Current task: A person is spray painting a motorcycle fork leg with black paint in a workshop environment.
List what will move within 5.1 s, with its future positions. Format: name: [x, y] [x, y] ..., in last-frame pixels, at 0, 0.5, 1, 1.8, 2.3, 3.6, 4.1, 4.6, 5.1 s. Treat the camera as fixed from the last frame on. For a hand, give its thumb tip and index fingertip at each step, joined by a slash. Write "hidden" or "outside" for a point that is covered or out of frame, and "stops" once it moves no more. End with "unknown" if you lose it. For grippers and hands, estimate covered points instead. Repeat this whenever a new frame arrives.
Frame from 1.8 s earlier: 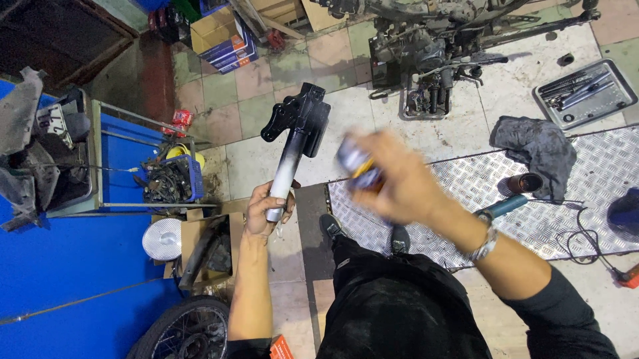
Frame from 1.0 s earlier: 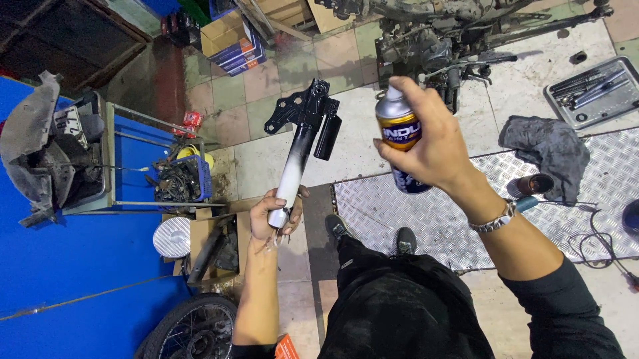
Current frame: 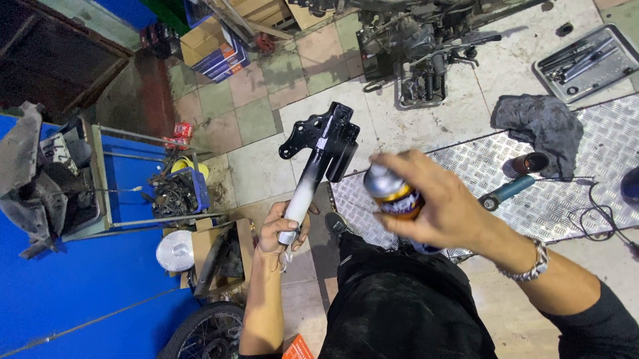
black and silver fork leg: [316, 168] [316, 168] [320, 169] [337, 165] [412, 162] outside outside hidden hidden
spray paint can: [399, 202] [402, 180] [460, 179] [325, 246] [447, 291] outside outside hidden hidden
left hand: [295, 225]/[316, 211] [297, 224]/[309, 210] [302, 224]/[321, 212] [307, 215]/[318, 210] [377, 209]/[378, 189] outside outside unknown
right hand: [381, 209]/[382, 153] [383, 192]/[388, 141] [430, 173]/[473, 111] [312, 260]/[316, 207] [426, 276]/[500, 250] outside outside unknown

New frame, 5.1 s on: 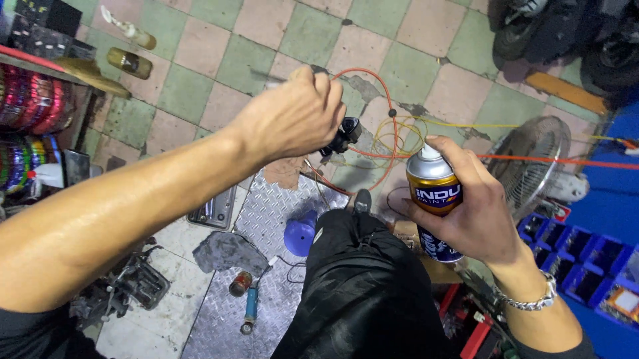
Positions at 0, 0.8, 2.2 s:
black and silver fork leg: [342, 135] outside outside
spray paint can: [436, 199] outside outside
left hand: [334, 113]/[314, 112] outside outside
right hand: [397, 208]/[427, 141] outside outside

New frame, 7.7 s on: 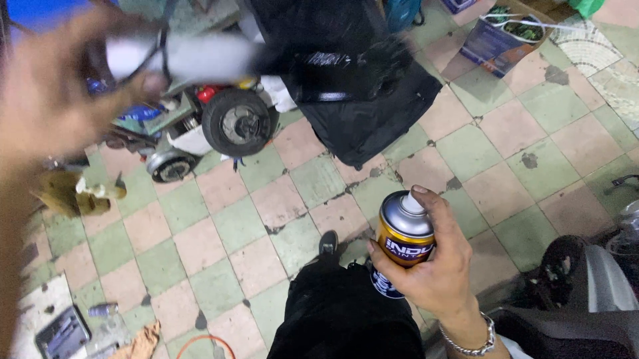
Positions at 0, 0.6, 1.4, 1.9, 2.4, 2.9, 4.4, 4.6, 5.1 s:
black and silver fork leg: [255, 60] [167, 314] outside outside outside outside outside outside [157, 332]
spray paint can: [402, 242] [205, 278] outside outside outside outside outside outside outside
left hand: [160, 80]/[148, 34] outside outside outside outside outside outside outside [143, 354]/[147, 331]
right hand: [372, 245]/[416, 193] [206, 296]/[190, 236] outside outside outside outside outside outside outside/[142, 354]

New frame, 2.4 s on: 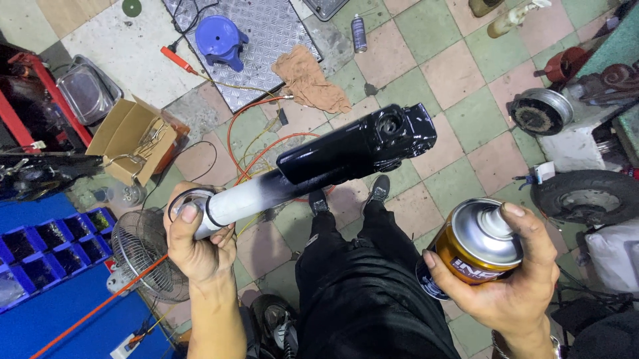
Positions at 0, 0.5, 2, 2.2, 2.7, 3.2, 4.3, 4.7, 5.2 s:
black and silver fork leg: [305, 172] [307, 176] [427, 212] [500, 280] outside outside outside outside outside
spray paint can: [469, 249] [466, 244] [457, 312] [477, 351] outside outside outside outside outside
left hand: [194, 210]/[209, 201] [202, 196]/[205, 180] [442, 232]/[423, 194] [488, 293]/[505, 264] outside outside outside outside outside
right hand: [434, 261]/[516, 213] [431, 256]/[510, 208] [419, 327]/[494, 267] outside/[484, 319] outside outside outside outside outside

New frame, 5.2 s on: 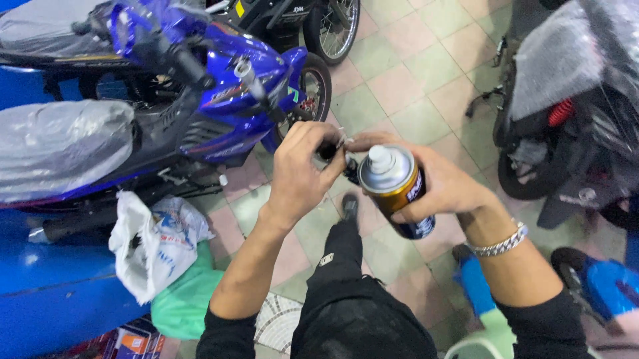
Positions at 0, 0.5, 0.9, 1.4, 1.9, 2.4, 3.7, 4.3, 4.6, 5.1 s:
black and silver fork leg: [341, 160] outside outside outside outside outside outside outside stops
spray paint can: [398, 191] outside outside outside outside outside outside outside outside outside
left hand: [342, 146]/[338, 143] outside outside outside outside outside outside outside outside outside
right hand: [392, 222]/[352, 148] outside outside outside outside outside outside outside outside outside

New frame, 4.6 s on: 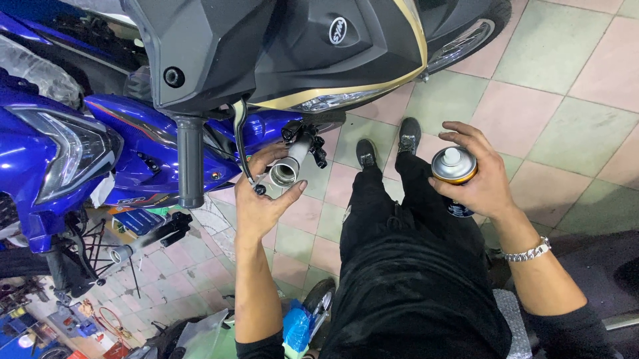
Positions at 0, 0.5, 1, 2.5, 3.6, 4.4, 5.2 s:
spray paint can: [455, 177] [448, 176] [415, 182] [207, 319] [143, 264] [166, 358] [111, 326]
black and silver fork leg: [152, 237] [152, 237] [152, 237] [152, 237] [151, 252] [203, 319] [169, 333]
left hand: [307, 181]/[286, 154] [300, 193]/[259, 150] [294, 207]/[240, 170] [243, 349]/[219, 317] [117, 280]/[118, 291] [195, 336]/[215, 329] [157, 346]/[160, 347]
right hand: [428, 182]/[440, 137] [420, 183]/[431, 137] [389, 197]/[399, 145] [208, 348]/[169, 293] [127, 265]/[116, 243] outside [97, 335]/[106, 310]

